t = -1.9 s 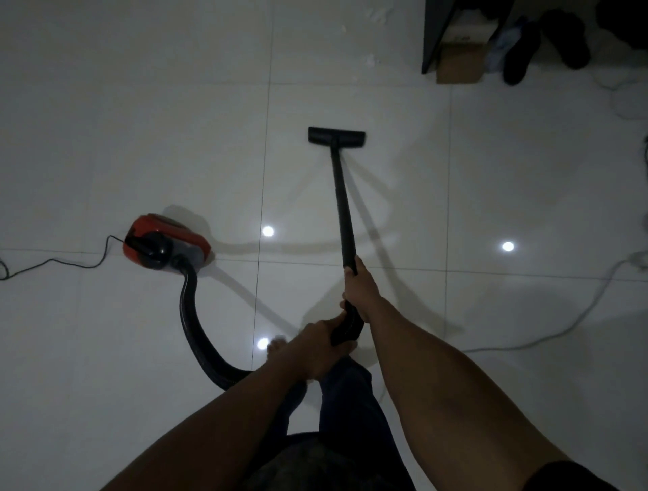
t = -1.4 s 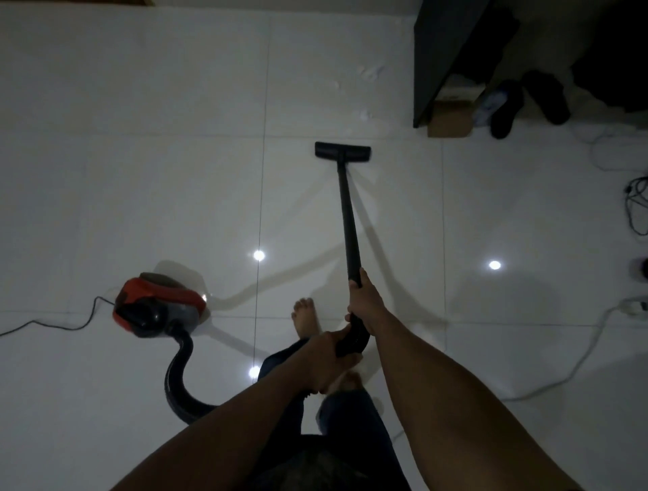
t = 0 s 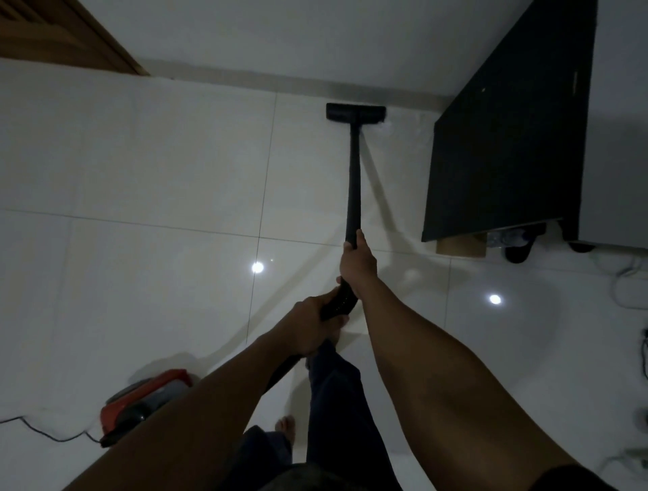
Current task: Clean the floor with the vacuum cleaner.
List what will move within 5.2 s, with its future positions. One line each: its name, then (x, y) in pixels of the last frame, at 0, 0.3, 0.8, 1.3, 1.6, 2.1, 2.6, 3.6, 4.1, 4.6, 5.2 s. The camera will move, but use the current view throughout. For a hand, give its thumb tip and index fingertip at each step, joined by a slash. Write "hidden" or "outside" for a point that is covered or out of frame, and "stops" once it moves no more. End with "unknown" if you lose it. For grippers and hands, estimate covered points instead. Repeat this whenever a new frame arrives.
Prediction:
black vacuum wand with hose: (354, 202) (364, 211) (366, 194) (350, 246) (325, 352) outside outside outside (373, 451) (403, 288) (429, 196)
left hand: (345, 314)/(345, 286) (347, 328)/(348, 297) (358, 304)/(356, 273) (334, 381)/(334, 349) outside/(305, 460) outside outside outside outside (394, 424)/(390, 398) (426, 309)/(415, 289)
right hand: (348, 242)/(360, 229) (357, 256)/(368, 243) (360, 236)/(371, 223) (342, 293)/(356, 277) (317, 390)/(336, 365) outside outside outside (357, 471)/(375, 444) (389, 333)/(401, 316) (414, 245)/(425, 234)

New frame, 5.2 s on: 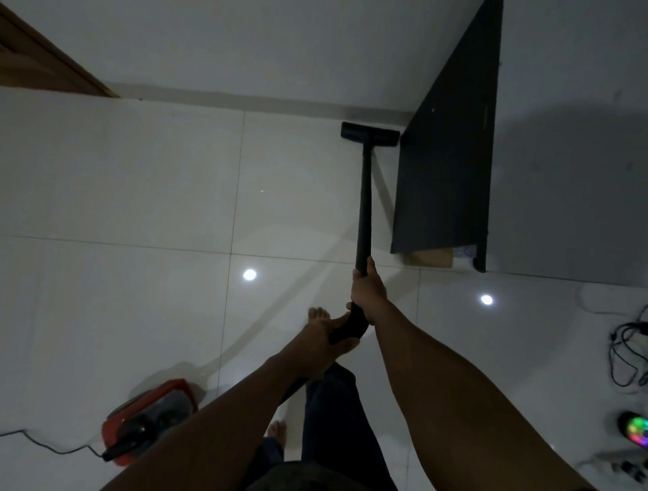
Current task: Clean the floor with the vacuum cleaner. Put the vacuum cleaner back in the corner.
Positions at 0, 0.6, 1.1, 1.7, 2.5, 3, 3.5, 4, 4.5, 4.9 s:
black vacuum wand with hose: (364, 223) (354, 222) (252, 306) outside outside outside outside outside outside outside
left hand: (354, 336)/(349, 315) (343, 331)/(343, 308) (248, 455)/(244, 406) outside outside outside outside outside outside outside
right hand: (356, 269)/(370, 256) (349, 260)/(361, 249) (262, 350)/(281, 319) outside outside outside outside outside outside outside

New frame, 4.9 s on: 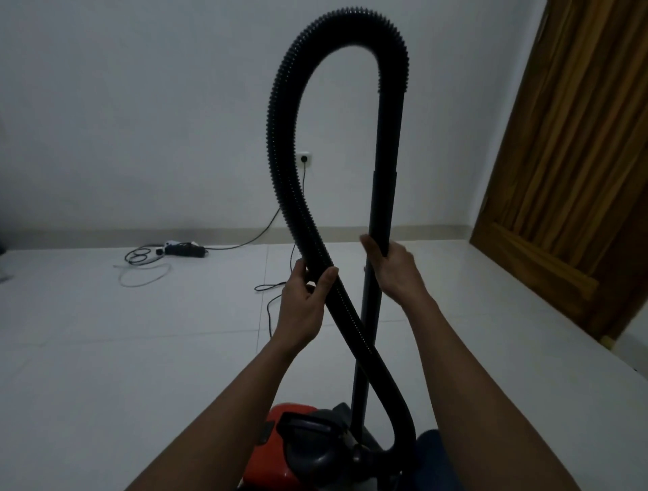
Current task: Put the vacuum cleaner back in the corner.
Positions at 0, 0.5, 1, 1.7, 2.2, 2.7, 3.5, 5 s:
red vacuum cleaner canister: (309, 447) (309, 447) (309, 447) (309, 447) (309, 447) (309, 447) (289, 441) (386, 188)
black vacuum wand with hose: (378, 248) (378, 284) (374, 280) (379, 276) (388, 273) (394, 279) (404, 292) (484, 64)
left hand: (334, 267)/(330, 259) (293, 413)/(280, 413) (305, 410)/(288, 418) (316, 414)/(296, 416) (324, 423)/(316, 388) (325, 421)/(316, 402) (300, 400)/(283, 398) (390, 149)/(403, 140)
right hand: (361, 231)/(368, 264) (357, 272)/(369, 300) (355, 271)/(363, 297) (363, 265)/(368, 289) (372, 261)/(376, 285) (377, 267)/(382, 289) (387, 295)/(397, 298) (466, 50)/(477, 77)

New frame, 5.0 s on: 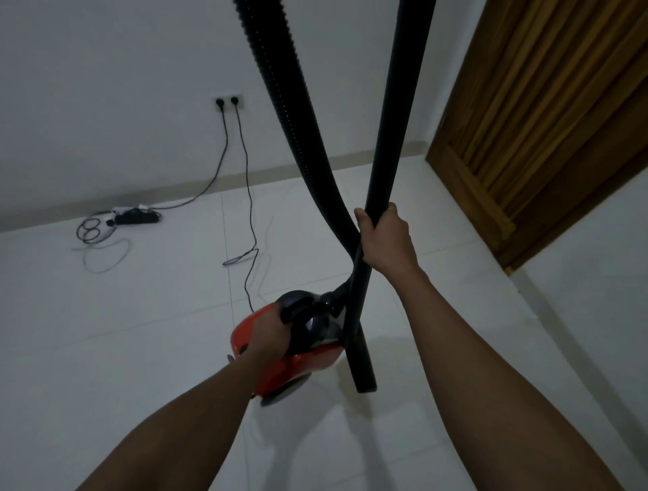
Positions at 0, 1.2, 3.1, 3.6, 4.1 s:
red vacuum cleaner canister: (292, 342) (370, 100) hidden hidden (411, 138)
black vacuum wand with hose: (377, 213) outside hidden (446, 94) (451, 88)
left hand: (291, 315)/(299, 310) (379, 56)/(379, 53) unknown
right hand: (358, 206)/(373, 213) outside unknown

